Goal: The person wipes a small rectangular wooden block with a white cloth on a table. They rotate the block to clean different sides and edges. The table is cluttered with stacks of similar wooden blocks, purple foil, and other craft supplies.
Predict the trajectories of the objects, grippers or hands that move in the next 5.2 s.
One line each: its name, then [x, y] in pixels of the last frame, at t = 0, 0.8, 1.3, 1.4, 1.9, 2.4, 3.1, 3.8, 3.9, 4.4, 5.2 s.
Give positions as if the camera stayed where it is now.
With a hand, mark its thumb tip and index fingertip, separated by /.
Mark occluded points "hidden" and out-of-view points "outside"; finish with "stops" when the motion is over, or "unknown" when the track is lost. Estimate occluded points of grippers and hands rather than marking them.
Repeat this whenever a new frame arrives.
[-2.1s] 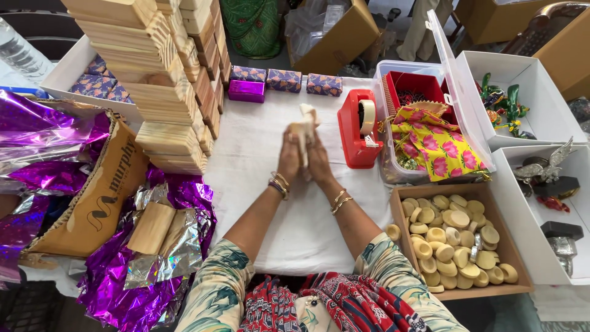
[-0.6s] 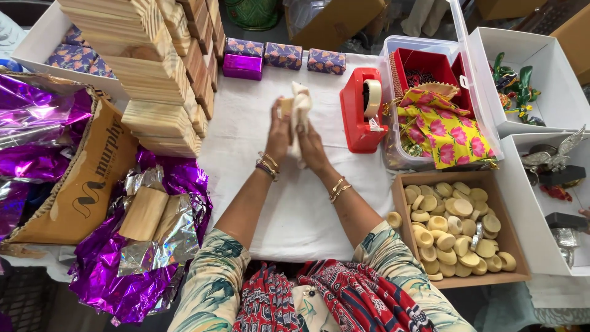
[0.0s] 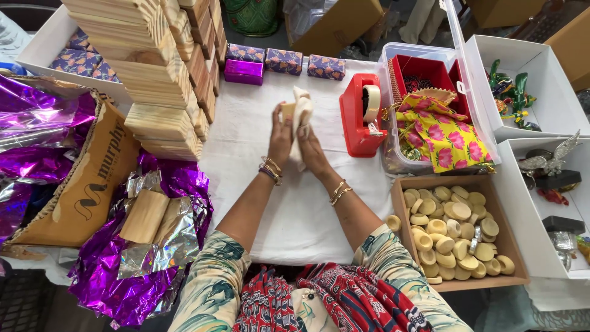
small wooden block: [289, 113] [250, 108] [290, 118] [276, 111] [305, 122] [270, 114] [286, 121] [295, 123] [301, 125] [307, 125] [289, 119]
white cloth: [301, 115] [273, 130] [301, 117] [290, 125] [317, 111] [287, 126] [299, 116] [305, 113] [312, 116] [320, 113] [304, 118]
left hand: [289, 117]/[286, 103] [247, 109]/[242, 100] [294, 117]/[289, 106] [276, 112]/[272, 102] [307, 124]/[303, 111] [269, 114]/[265, 107] [283, 121]/[280, 114] [290, 124]/[286, 113] [306, 128]/[301, 114] [304, 127]/[301, 112] [290, 120]/[289, 109]
right hand: [302, 129]/[302, 114] [277, 146]/[275, 127] [304, 125]/[305, 113] [293, 134]/[294, 120] [319, 121]/[312, 112] [287, 140]/[285, 125] [298, 134]/[297, 120] [304, 129]/[300, 117] [316, 125]/[308, 115] [316, 128]/[305, 121] [302, 131]/[296, 124]

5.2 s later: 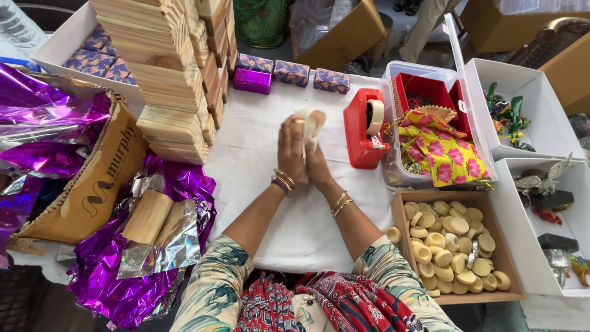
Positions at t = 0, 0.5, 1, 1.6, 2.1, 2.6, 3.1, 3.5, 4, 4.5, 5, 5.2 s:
small wooden block: [299, 127] [324, 130] [319, 126] [293, 129] [316, 144] [318, 157] [313, 155] [319, 156] [305, 150] [326, 141] [326, 141] [306, 153]
white cloth: [313, 127] [316, 106] [323, 135] [321, 145] [331, 152] [326, 179] [325, 178] [325, 177] hidden hidden hidden [313, 165]
left hand: [300, 129]/[299, 118] [321, 136]/[320, 123] [309, 134]/[313, 121] [296, 121]/[291, 110] [324, 153]/[320, 132] [324, 170]/[321, 145] [321, 170]/[319, 146] [321, 168]/[318, 148] [310, 159]/[307, 142] [302, 155]/[304, 144] [302, 154]/[301, 141] [308, 164]/[304, 143]
right hand: [310, 140]/[304, 132] [331, 138]/[317, 130] [319, 141]/[317, 129] [331, 135]/[334, 145] [333, 131]/[334, 129] [322, 139]/[326, 128] [315, 145]/[319, 125] [322, 142]/[329, 142] [308, 150]/[312, 132] [304, 152]/[305, 135] [302, 153]/[301, 135] [314, 146]/[314, 129]

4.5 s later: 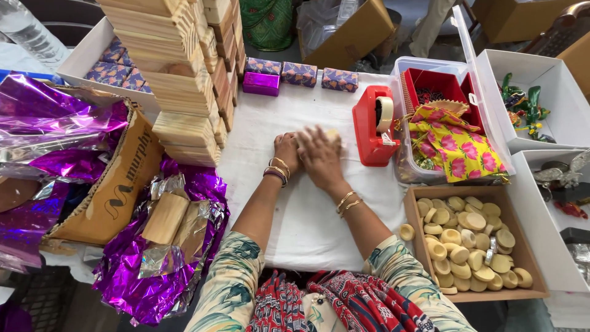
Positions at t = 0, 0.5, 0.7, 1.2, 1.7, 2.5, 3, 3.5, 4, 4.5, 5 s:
small wooden block: [326, 136] [327, 137] [306, 149] [314, 144] [314, 144] [327, 133] [307, 145] [331, 133] [328, 130] [321, 135] [313, 139]
left hand: [303, 151]/[305, 140] [303, 150]/[302, 137] [309, 160]/[305, 139] [314, 161]/[311, 136] [317, 158]/[312, 139] [307, 148]/[305, 136] [304, 155]/[305, 133] [302, 153]/[304, 135] [301, 148]/[304, 138] [306, 141]/[305, 135] [309, 144]/[312, 131]
right hand: [303, 147]/[303, 130] [301, 148]/[300, 131] [313, 141]/[313, 125] [326, 136]/[324, 120] [324, 136]/[324, 121] [307, 144]/[305, 128] [317, 138]/[316, 122] [303, 146]/[301, 129] [300, 145]/[301, 126] [311, 141]/[312, 123] [320, 137]/[323, 118]

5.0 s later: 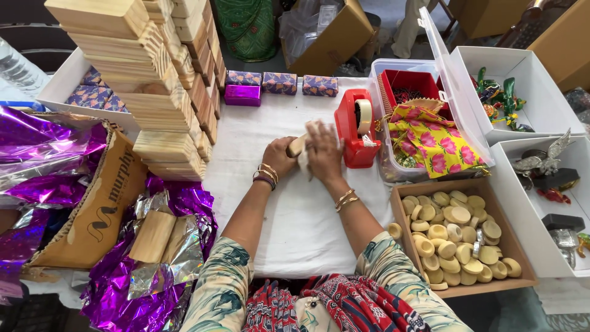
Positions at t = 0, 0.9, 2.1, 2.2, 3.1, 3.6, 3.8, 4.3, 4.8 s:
small wooden block: [299, 145] [304, 141] [308, 148] [308, 145] [313, 148] [319, 151] [302, 140] [301, 148] [308, 153]
white cloth: [305, 159] [315, 153] [315, 133] [316, 129] [320, 125] [326, 128] [315, 138] [312, 143] [320, 140]
left hand: [295, 150]/[297, 137] [306, 154]/[299, 137] [297, 134]/[305, 129] [301, 135]/[309, 130] [302, 134]/[309, 128] [324, 146]/[312, 136] [300, 130]/[297, 125] [296, 129]/[309, 139] [300, 132]/[314, 138]
right hand: [305, 142]/[306, 123] [317, 137]/[319, 120] [317, 140]/[312, 122] [316, 139]/[313, 122] [321, 138]/[315, 122] [335, 127]/[330, 116] [318, 138]/[316, 131] [309, 141]/[311, 133] [315, 138]/[316, 132]

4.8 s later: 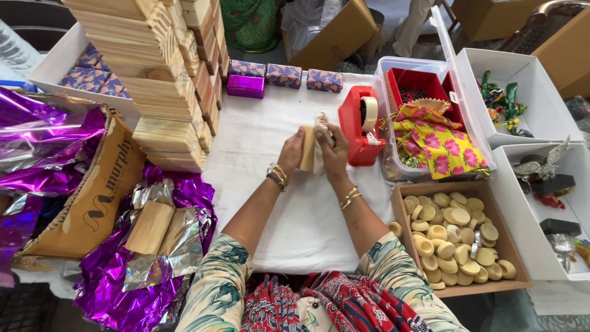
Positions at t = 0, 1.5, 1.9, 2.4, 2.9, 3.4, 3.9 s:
small wooden block: [307, 148] [282, 134] [295, 137] [302, 142] [311, 148] [311, 151] [319, 152]
white cloth: [321, 136] [301, 157] [309, 144] [317, 145] [327, 143] [329, 147] [333, 137]
left hand: [301, 127]/[313, 134] [267, 116]/[275, 114] [290, 120]/[296, 116] [301, 125]/[308, 122] [312, 130]/[318, 125] [310, 132]/[319, 129] [317, 137]/[319, 132]
right hand: [315, 134]/[317, 128] [297, 152]/[294, 144] [309, 143]/[307, 137] [315, 138]/[314, 132] [328, 130]/[327, 125] [327, 133]/[325, 129] [333, 126]/[331, 120]

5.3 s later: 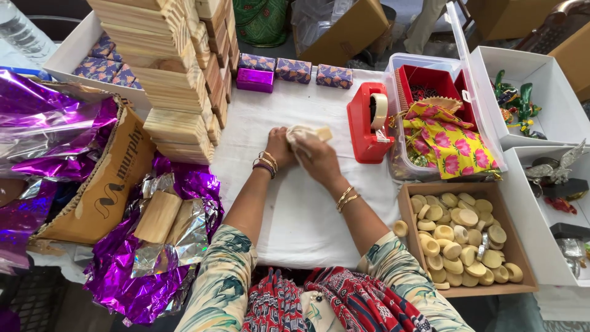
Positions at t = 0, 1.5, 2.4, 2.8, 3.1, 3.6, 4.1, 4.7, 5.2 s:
small wooden block: [320, 136] [322, 131] [322, 131] [322, 133] [305, 139] [322, 132] [321, 133] [303, 141] [309, 139]
white cloth: [299, 138] [305, 137] [307, 137] [304, 138] [318, 132] [305, 137] [301, 138] [315, 134] [327, 128]
right hand: [298, 147]/[297, 135] [303, 141]/[305, 133] [307, 144]/[308, 134] [301, 146]/[304, 135] [312, 138]/[316, 130] [302, 143]/[303, 134] [301, 145]/[301, 135] [310, 140]/[311, 133] [319, 134]/[321, 125]

